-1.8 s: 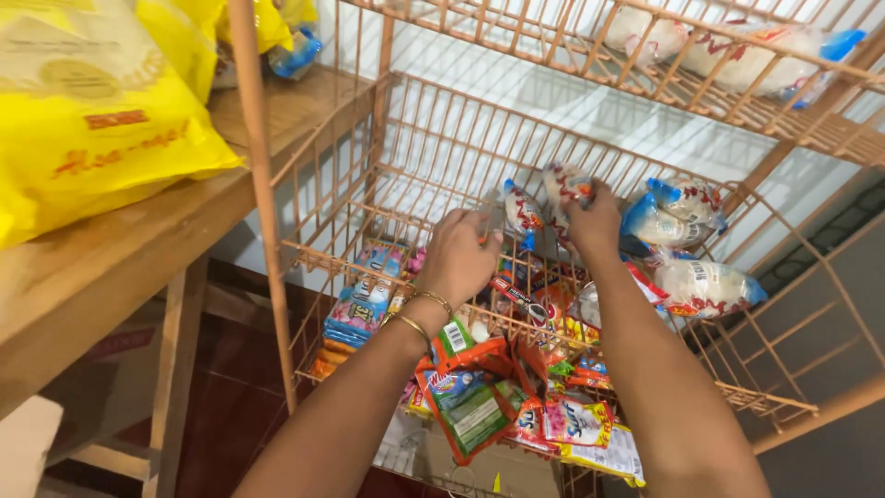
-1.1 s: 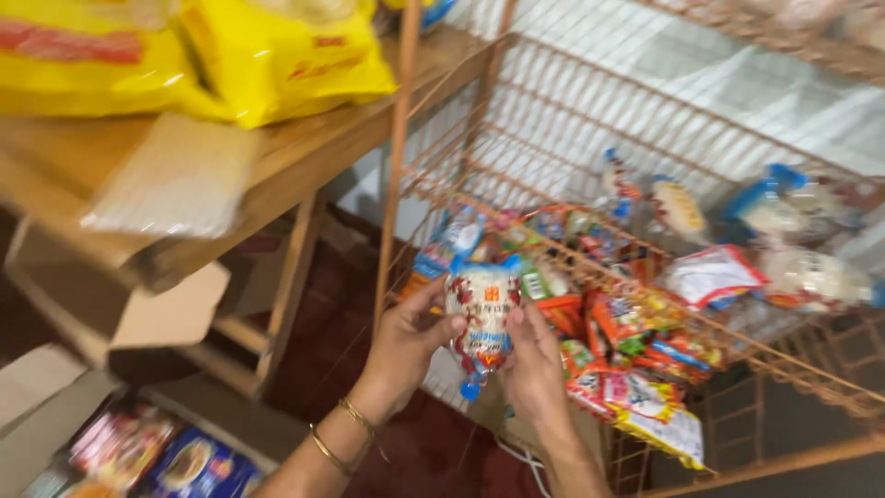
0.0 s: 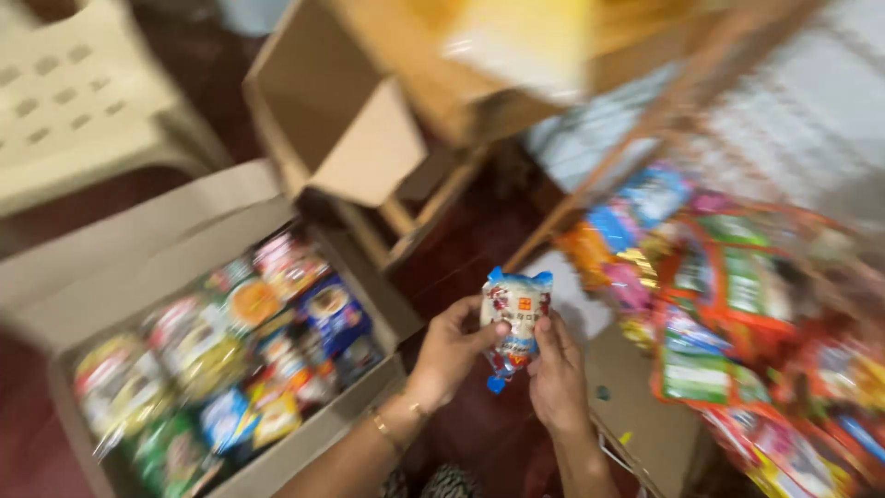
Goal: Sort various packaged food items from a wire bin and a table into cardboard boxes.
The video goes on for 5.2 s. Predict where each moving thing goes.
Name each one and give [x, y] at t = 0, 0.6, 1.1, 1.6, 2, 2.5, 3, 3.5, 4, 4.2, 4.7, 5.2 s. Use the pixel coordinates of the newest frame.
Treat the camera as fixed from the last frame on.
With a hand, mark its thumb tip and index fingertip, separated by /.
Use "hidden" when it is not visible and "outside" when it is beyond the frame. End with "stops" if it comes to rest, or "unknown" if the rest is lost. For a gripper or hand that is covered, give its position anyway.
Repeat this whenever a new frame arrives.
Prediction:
small white and blue vermicelli packet: [514, 318] [326, 342] [313, 349] [315, 356] [305, 333] stops
left hand: [504, 326]/[502, 305] [310, 350]/[283, 341] [304, 359]/[295, 339] [314, 350]/[302, 327] [313, 269]/[337, 245] [362, 252]/[411, 218] [575, 176]/[640, 157] outside outside outside outside/[856, 151] outside
right hand: [546, 322]/[528, 305] [321, 355]/[327, 326] [318, 350]/[310, 332] [315, 347]/[313, 323] [396, 252]/[381, 234] [525, 255]/[480, 222] [753, 247]/[709, 192] outside outside [883, 203]/outside outside outside

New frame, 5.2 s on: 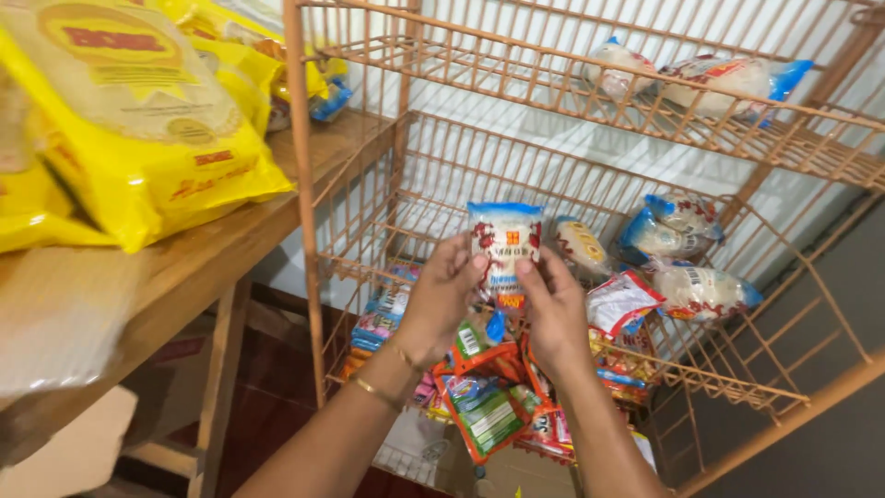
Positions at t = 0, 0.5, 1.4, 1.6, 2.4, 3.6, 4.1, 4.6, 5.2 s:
small white and blue vermicelli packet: [505, 256] [390, 378] outside outside outside hidden outside stops
left hand: [483, 258]/[485, 234] [364, 407]/[362, 368] outside outside outside outside outside [42, 477]/[165, 391] [448, 246]/[474, 231]
right hand: [524, 262]/[519, 244] [416, 396]/[412, 360] outside outside outside outside outside [334, 408]/[266, 377] [542, 272]/[504, 242]

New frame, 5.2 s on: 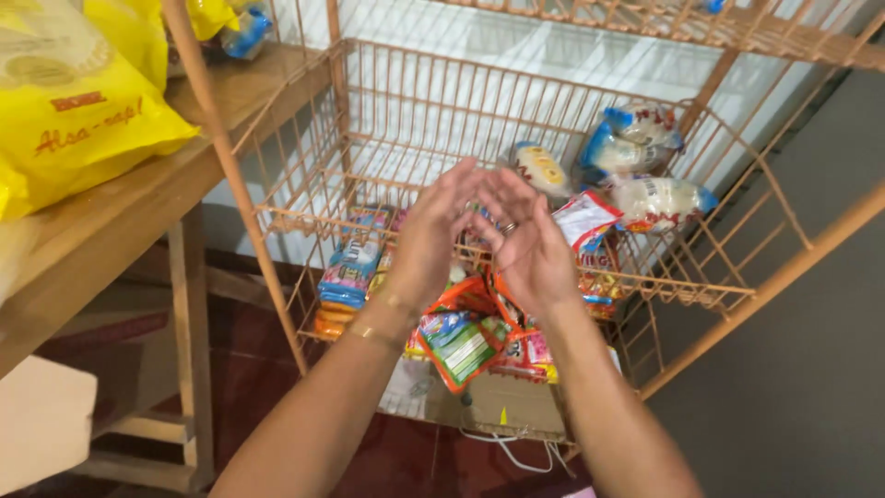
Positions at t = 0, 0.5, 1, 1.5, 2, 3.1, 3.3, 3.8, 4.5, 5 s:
large white and blue vermicelli packet: [542, 170] [537, 172] [539, 170] [494, 163] [418, 285] outside outside outside outside outside
left hand: [450, 182]/[473, 165] [510, 178]/[497, 167] [504, 178]/[490, 174] [486, 166]/[461, 140] [371, 288]/[384, 260] outside outside outside outside outside
right hand: [546, 198]/[504, 173] [536, 195]/[554, 157] [553, 181]/[555, 160] [530, 188]/[511, 176] [471, 284]/[449, 286] outside outside outside outside [155, 468]/[75, 495]

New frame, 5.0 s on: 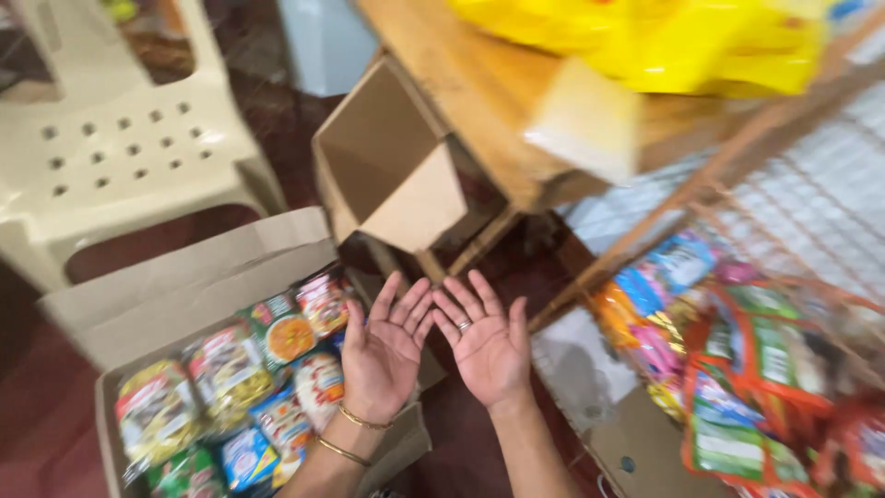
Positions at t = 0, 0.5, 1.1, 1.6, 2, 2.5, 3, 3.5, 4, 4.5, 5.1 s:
vermicelli packet with clear tied top: outside outside outside outside outside outside [554, 350] [258, 426] [261, 452] [274, 430] [235, 460]
left hand: [347, 301]/[401, 274] [561, 265]/[626, 247] outside outside outside outside [567, 388]/[535, 339] [277, 433]/[263, 431] [278, 463]/[242, 457] [292, 465]/[258, 440] [249, 481]/[222, 467]
right hand: [523, 299]/[470, 273] [790, 341]/[717, 278] outside outside outside outside [580, 368]/[564, 335] [425, 409]/[423, 390] [310, 463]/[306, 440] [299, 463]/[299, 420] [307, 484]/[297, 462]

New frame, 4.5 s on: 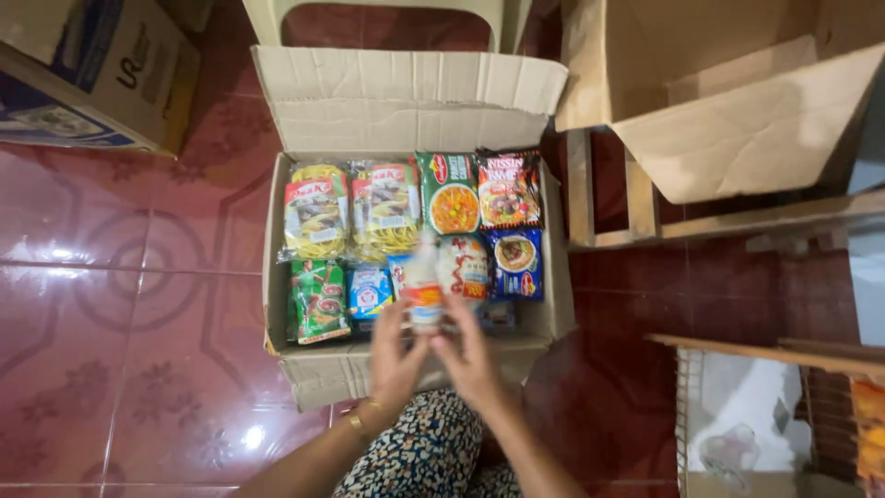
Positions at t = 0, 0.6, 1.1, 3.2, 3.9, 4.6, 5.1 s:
vermicelli packet with clear tied top: [423, 290] [374, 286] [374, 282] hidden hidden [368, 293] [368, 293]
narrow vermicelli packet with blue tied top: hidden hidden hidden hidden outside outside [791, 421]
left hand: [428, 333]/[408, 293] [380, 313]/[364, 287] [396, 309]/[370, 284] unknown
right hand: [436, 337]/[450, 297] [425, 347]/[424, 323] [523, 357]/[522, 337] unknown

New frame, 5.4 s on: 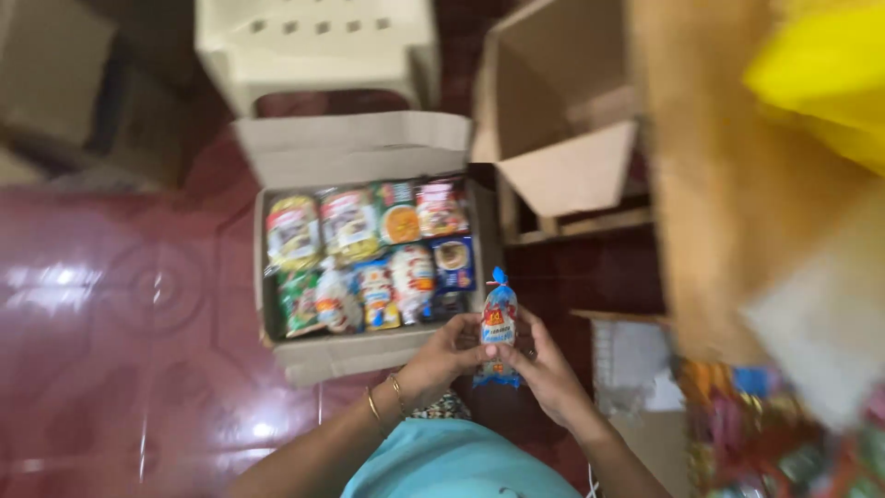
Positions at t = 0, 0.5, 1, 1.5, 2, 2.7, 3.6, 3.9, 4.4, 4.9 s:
vermicelli packet with clear tied top: [333, 297] [333, 297] [333, 297] [310, 285] [314, 287] [313, 294] hidden hidden hidden hidden
narrow vermicelli packet with blue tied top: [498, 328] [360, 303] [354, 291] [337, 286] [344, 285] [346, 286] hidden hidden hidden hidden
left hand: [492, 348]/[491, 319] [360, 319]/[352, 304] [349, 303]/[343, 287] [339, 308]/[324, 284] [336, 303]/[325, 282] [346, 304]/[333, 275] [629, 382]/[646, 357] outside outside outside
right hand: [501, 348]/[508, 310] [422, 349]/[421, 319] [430, 355]/[426, 335] [366, 337]/[360, 300] [405, 349]/[393, 325] [410, 328]/[403, 290] [630, 406]/[652, 363] outside outside outside

